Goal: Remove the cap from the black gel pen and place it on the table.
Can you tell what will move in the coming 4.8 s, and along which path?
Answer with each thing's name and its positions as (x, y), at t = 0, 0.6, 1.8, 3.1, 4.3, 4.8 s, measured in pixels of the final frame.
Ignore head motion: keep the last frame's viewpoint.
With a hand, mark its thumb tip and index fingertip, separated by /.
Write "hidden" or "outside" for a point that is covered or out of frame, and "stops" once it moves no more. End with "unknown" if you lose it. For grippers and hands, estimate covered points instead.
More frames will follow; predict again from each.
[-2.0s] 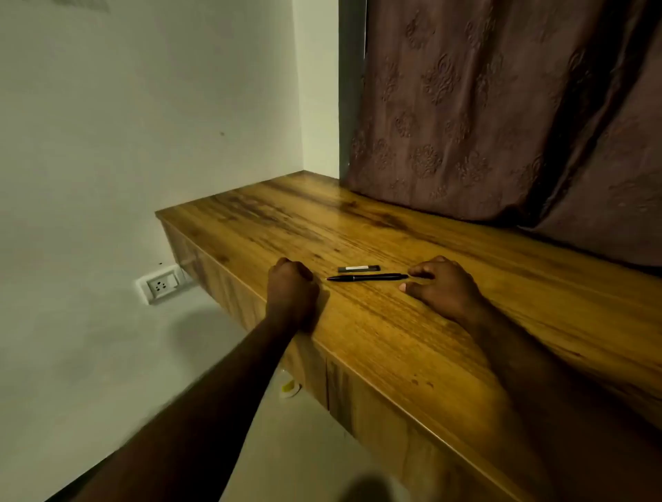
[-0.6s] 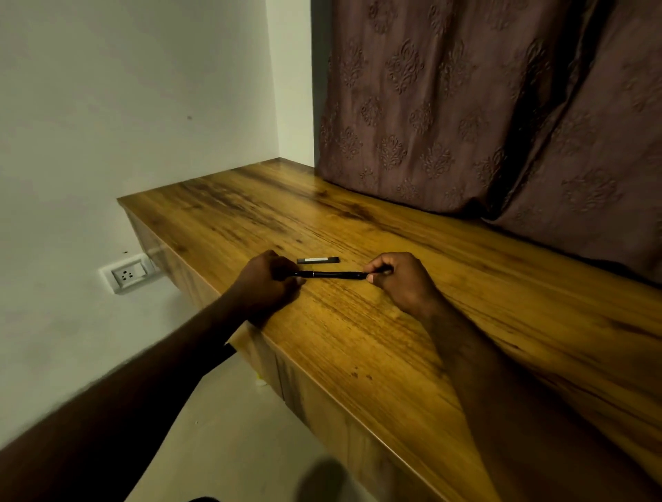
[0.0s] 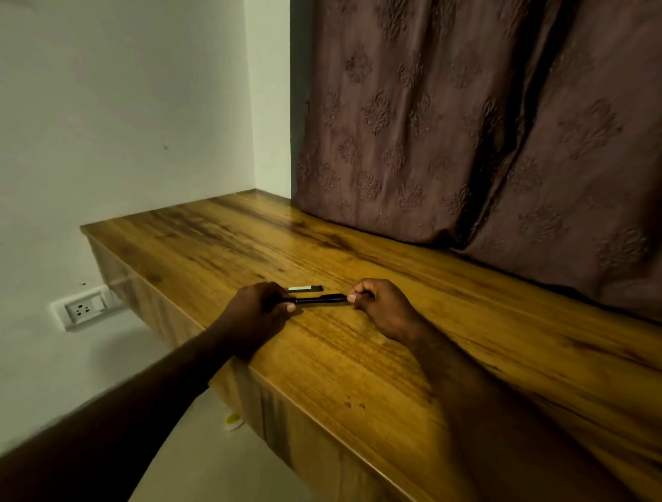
black pen: (316, 300) (328, 301) (326, 300) (326, 297) (337, 304) (337, 303)
left hand: (295, 303)/(290, 303) (330, 296)/(325, 298) (332, 302)/(327, 298) (330, 293)/(326, 291) (339, 304)/(339, 303) (336, 304)/(338, 303)
right hand: (348, 294)/(349, 303) (349, 295)/(350, 302) (350, 287)/(354, 302) (373, 301)/(367, 288) (369, 304)/(366, 301) (366, 299)/(362, 306)

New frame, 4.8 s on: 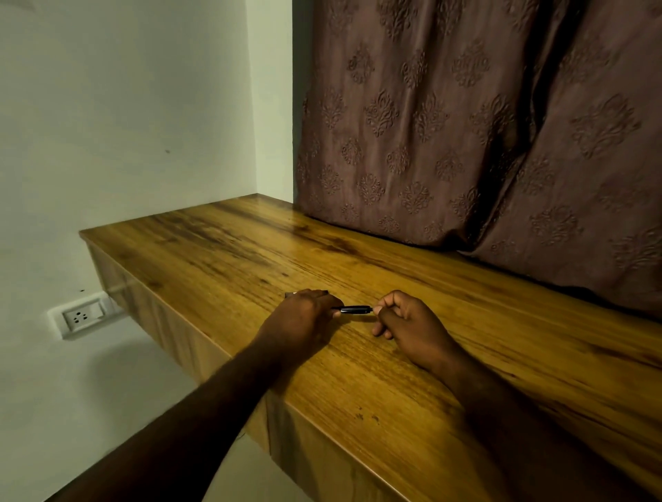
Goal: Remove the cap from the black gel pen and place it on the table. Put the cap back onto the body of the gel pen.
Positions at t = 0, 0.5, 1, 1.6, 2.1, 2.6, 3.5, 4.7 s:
black pen: (344, 309) (350, 306) (352, 304) (351, 306) (338, 313) (349, 322) (337, 331) (337, 331)
slim silver marker-like tube: (290, 295) (290, 295) (290, 295) (290, 295) hidden hidden (310, 293) (283, 267)
small dark tube cap: hidden (326, 292) (326, 292) (326, 292) (326, 292) (326, 292) (327, 292) (297, 256)
left hand: (344, 310)/(346, 310) (347, 308)/(346, 311) (346, 308)/(343, 315) (345, 307)/(343, 314) (328, 315)/(333, 314) (328, 322)/(335, 316) (278, 287)/(284, 283) (276, 272)/(278, 275)
right hand: (375, 305)/(371, 312) (375, 303)/(371, 314) (377, 308)/(373, 310) (380, 310)/(376, 309) (408, 308)/(405, 311) (395, 315)/(393, 316) (351, 322)/(350, 304) (367, 305)/(369, 309)

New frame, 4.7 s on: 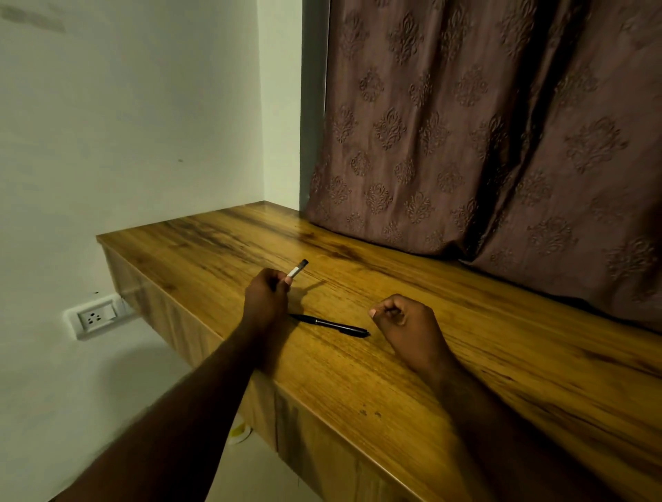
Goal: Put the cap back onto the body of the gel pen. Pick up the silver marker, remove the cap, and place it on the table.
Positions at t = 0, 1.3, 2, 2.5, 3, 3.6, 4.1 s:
slim silver marker-like tube: (294, 272) (360, 333) (353, 329) (345, 323) (352, 328) (359, 331) (363, 326)
small dark tube cap: (305, 262) (380, 329) (384, 326) (372, 347) stops
left hand: (285, 277)/(286, 280) (359, 336)/(353, 329) (354, 332)/(345, 331) (346, 326)/(336, 326) (356, 328)/(347, 329) (359, 333)/(356, 327) (349, 336)/(359, 316)
right hand: (371, 309)/(373, 314) (380, 316)/(373, 333) (387, 321)/(382, 328) (373, 345)/(364, 339) (377, 345)/(369, 334) (380, 322)/(375, 325) (381, 326)/(377, 322)

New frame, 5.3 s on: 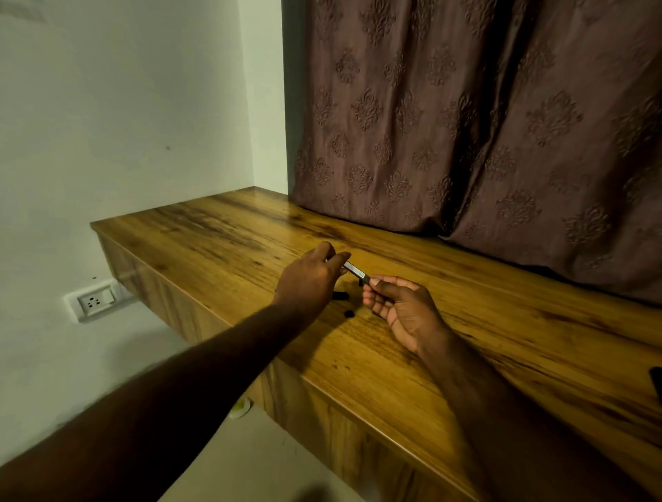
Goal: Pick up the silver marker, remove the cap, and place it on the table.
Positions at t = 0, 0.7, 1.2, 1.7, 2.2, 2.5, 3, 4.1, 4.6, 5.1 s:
slim silver marker-like tube: (354, 270) (347, 283) stops
left hand: (341, 273)/(344, 254) (331, 283)/(333, 272) (330, 287)/(332, 273) (331, 290)/(335, 259) (334, 286)/(337, 258) (328, 285)/(337, 264) (333, 284)/(337, 264) (331, 284)/(337, 269) (331, 280)/(340, 261) (338, 282)/(342, 268)

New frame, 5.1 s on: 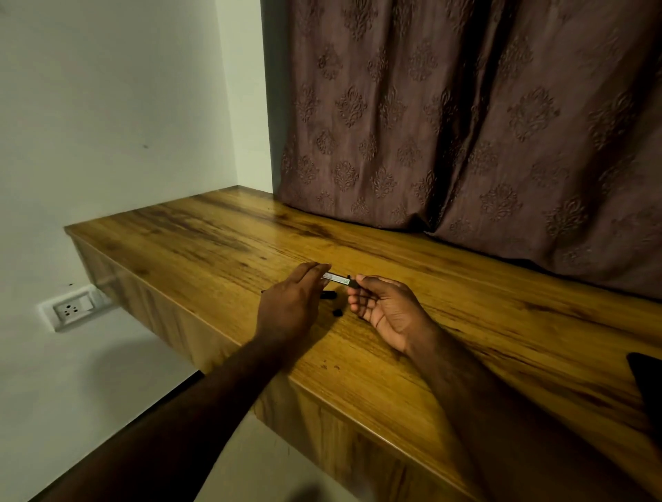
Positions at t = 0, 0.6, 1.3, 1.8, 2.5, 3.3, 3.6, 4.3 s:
left hand: (325, 280)/(329, 265) (343, 289)/(335, 250) (327, 309)/(331, 285) (334, 304)/(331, 281) (324, 283)/(323, 275) (328, 291)/(326, 283) stops
right hand: (356, 279)/(348, 281) (357, 281)/(350, 280) (353, 276)/(345, 288) (363, 286)/(347, 285) (359, 286)/(360, 277) (367, 282)/(368, 272) (369, 282)/(370, 270) (381, 286)/(382, 281)

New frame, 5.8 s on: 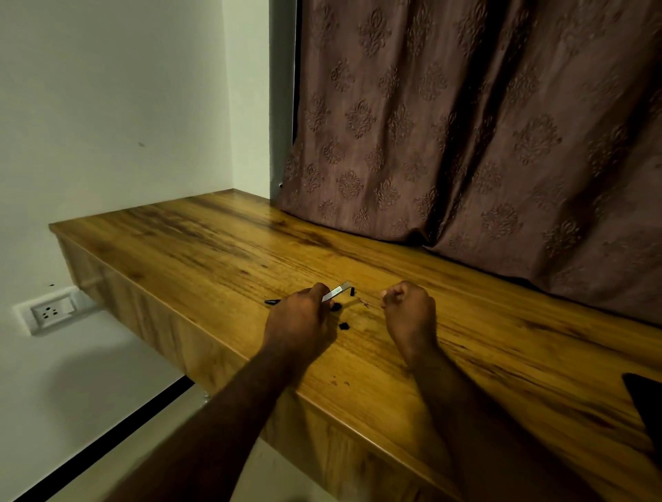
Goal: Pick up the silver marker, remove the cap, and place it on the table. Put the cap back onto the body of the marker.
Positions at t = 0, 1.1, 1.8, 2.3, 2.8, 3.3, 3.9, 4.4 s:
black pen: (335, 307) (335, 307) (335, 307) (335, 307) (335, 307) (335, 307) (315, 304) (318, 293)
slim silver marker-like tube: (334, 293) (336, 294) (338, 298) (336, 290) (261, 281) (273, 275) stops
small dark tube cap: (343, 326) (354, 300) (356, 296) (352, 287) (276, 278) (287, 272) stops
left hand: (336, 299)/(329, 295) (333, 305)/(331, 296) (332, 313)/(334, 299) (330, 305)/(333, 289) (254, 286)/(255, 281) (267, 277)/(264, 269) (324, 309)/(322, 303) (328, 295)/(315, 297)
right hand: (387, 292)/(382, 297) (353, 300)/(357, 298) (360, 297)/(356, 293) (361, 294)/(356, 291) (338, 303)/(341, 315) (342, 292)/(340, 304) (362, 302)/(369, 307) (368, 288)/(368, 295)

